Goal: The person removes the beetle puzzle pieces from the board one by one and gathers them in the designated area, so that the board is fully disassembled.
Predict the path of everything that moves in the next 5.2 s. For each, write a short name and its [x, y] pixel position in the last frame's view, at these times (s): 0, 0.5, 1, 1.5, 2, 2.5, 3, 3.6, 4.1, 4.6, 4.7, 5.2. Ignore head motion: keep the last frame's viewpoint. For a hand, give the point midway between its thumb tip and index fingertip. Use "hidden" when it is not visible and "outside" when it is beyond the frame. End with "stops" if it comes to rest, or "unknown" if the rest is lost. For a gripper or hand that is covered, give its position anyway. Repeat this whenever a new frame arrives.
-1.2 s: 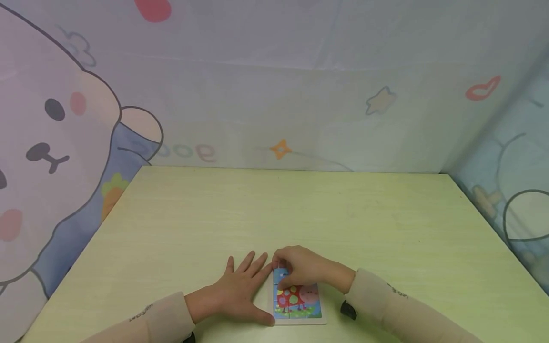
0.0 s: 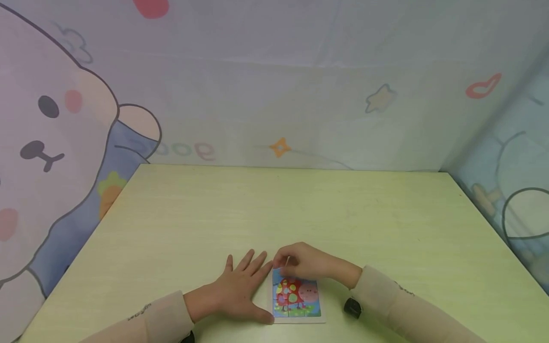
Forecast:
wooden ladybug puzzle board: [297, 294] [297, 294] [291, 290] [285, 286] [279, 283] stops
blue corner puzzle piece with yellow tab: [279, 273] [283, 263] [313, 224] [324, 216] stops
blue edge puzzle piece with red tips: [286, 269] [286, 269] [286, 269] [286, 269] [286, 269] [286, 269] [286, 269] [286, 269] [286, 269] [277, 261] stops
right hand: [276, 265] [281, 253] [310, 216] [320, 208] [317, 207] [317, 207] [297, 216] [274, 257] stops

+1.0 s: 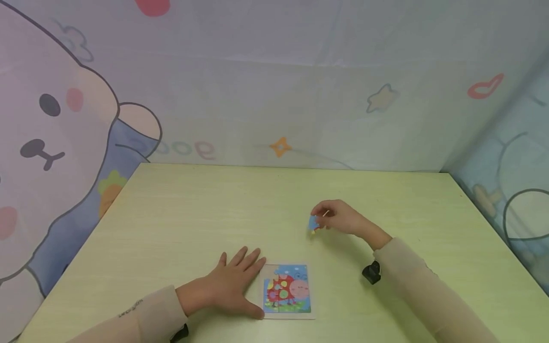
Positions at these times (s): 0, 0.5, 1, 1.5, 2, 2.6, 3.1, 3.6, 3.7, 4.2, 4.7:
wooden ladybug puzzle board: [291, 290] [285, 286] [279, 282] stops
blue corner puzzle piece with yellow tab: [313, 224] [324, 216] stops
blue edge puzzle piece with red tips: [286, 272] [286, 272] [286, 272] [286, 272] [286, 272] [286, 272] [286, 272] [278, 262] stops
right hand: [310, 215] [320, 208] [318, 207] [317, 207] [297, 216] [274, 257] stops

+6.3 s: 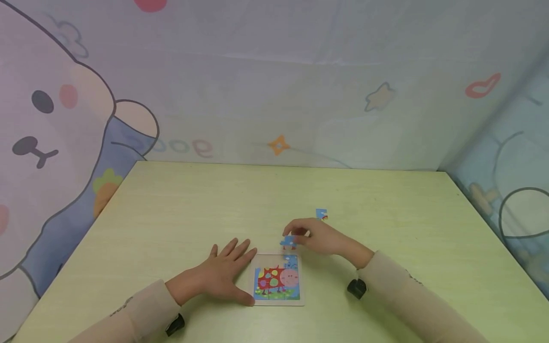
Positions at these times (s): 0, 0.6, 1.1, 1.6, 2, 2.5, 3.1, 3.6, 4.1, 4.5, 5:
blue edge puzzle piece with red tips: [288, 243] [333, 210] [344, 210] [341, 215] stops
right hand: [287, 234] [328, 203] [339, 204] [335, 207] [335, 207] [333, 203] [311, 210] [292, 235] [285, 254] [284, 258] [285, 260]

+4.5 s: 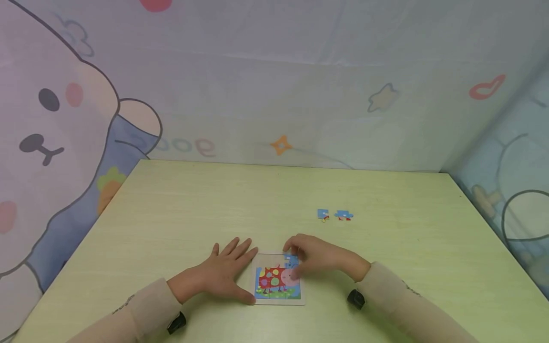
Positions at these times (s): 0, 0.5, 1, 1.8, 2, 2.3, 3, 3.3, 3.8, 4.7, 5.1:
blue corner puzzle piece with antennae: [291, 261] [291, 261] [292, 260] [293, 260] [293, 260] [293, 260] [292, 259] [292, 258] [294, 252] [351, 211] [359, 212]
right hand: [285, 258] [286, 260] [286, 260] [287, 263] [287, 263] [287, 263] [286, 254] [287, 254] [291, 246] [342, 206] [349, 206]

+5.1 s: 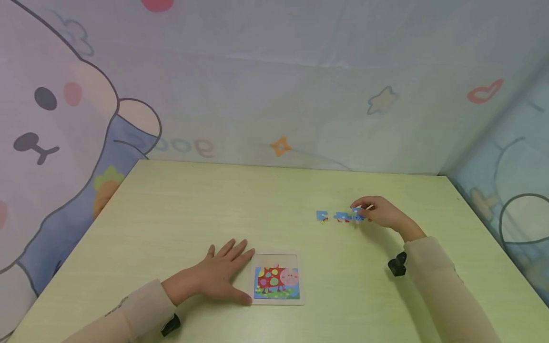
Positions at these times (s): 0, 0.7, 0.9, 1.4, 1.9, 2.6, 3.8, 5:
right hand: [348, 207] [354, 209] [354, 209] [355, 210] [351, 205] [306, 214] [261, 265] [260, 271]

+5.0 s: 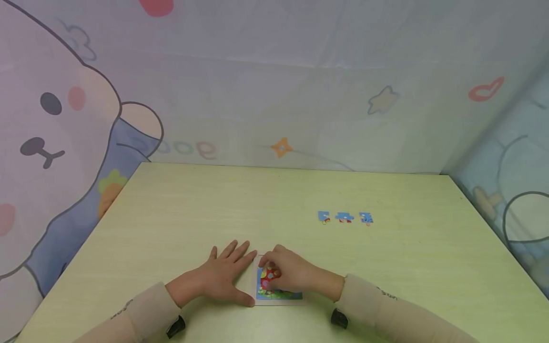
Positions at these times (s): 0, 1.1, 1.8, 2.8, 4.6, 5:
red, yellow and blue puzzle piece: [265, 273] [264, 279] [263, 278] [296, 244] [327, 234] [328, 235]
right hand: [262, 271] [264, 272] [267, 274] [294, 240] [324, 227] [324, 228]

